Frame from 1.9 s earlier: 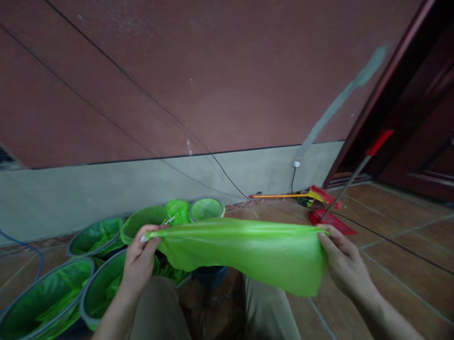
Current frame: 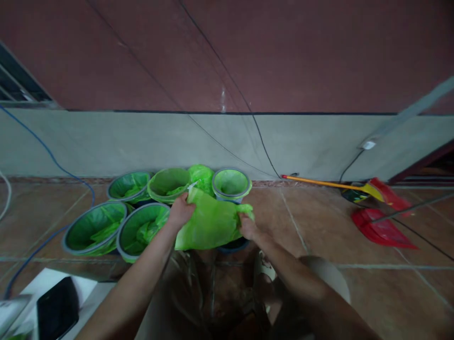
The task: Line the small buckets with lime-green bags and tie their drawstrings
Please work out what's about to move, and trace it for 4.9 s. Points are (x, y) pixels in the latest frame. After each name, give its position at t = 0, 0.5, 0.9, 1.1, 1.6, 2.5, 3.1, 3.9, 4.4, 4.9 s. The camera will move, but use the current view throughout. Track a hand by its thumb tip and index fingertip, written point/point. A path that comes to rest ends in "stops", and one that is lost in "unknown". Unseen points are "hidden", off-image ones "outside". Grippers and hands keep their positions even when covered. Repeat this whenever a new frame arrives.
lime-green drawstring bag: (211, 222) (223, 224) (231, 226) (233, 221) (236, 232) (233, 231) (237, 236) stops
right hand: (239, 223)/(235, 215) (228, 219)/(229, 215) (235, 223)/(234, 220) (237, 218)/(236, 215) (249, 241)/(241, 229) (237, 213)/(237, 218) (242, 215)/(240, 213) (235, 210)/(232, 201) (234, 207)/(233, 210) (233, 207)/(233, 211)

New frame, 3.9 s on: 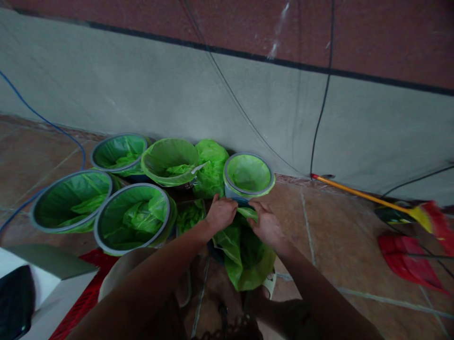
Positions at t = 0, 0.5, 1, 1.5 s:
left hand: (236, 209)/(234, 213) (241, 215)/(242, 215) (242, 214)/(240, 217) (228, 208)/(225, 212)
right hand: (251, 218)/(248, 203) (250, 214)/(247, 216) (249, 214)/(246, 217) (271, 210)/(270, 216)

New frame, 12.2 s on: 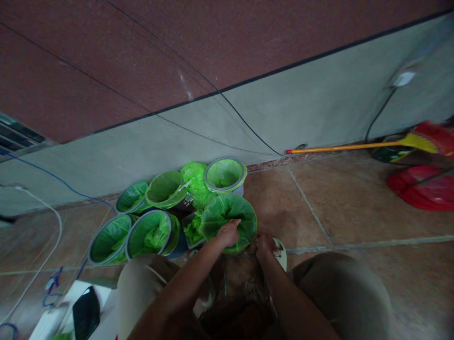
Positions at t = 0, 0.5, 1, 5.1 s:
left hand: (235, 233)/(240, 221) (244, 242)/(244, 242) (237, 230)/(237, 224) (244, 230)/(243, 225)

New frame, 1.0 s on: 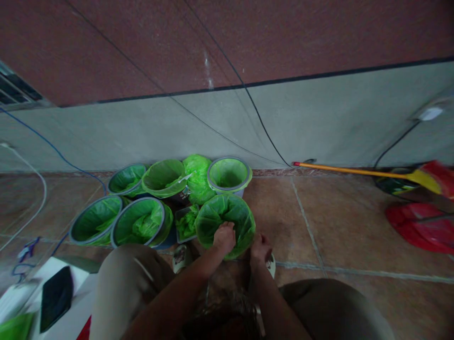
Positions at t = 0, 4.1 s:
right hand: (258, 235)/(254, 235) (262, 227)/(263, 225)

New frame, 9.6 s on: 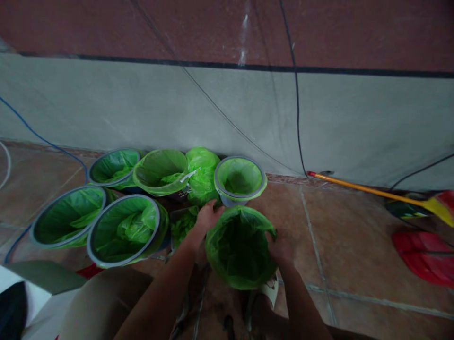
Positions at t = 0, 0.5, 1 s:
left hand: (222, 207)/(217, 201) (227, 216)/(224, 209) (226, 229)/(222, 222)

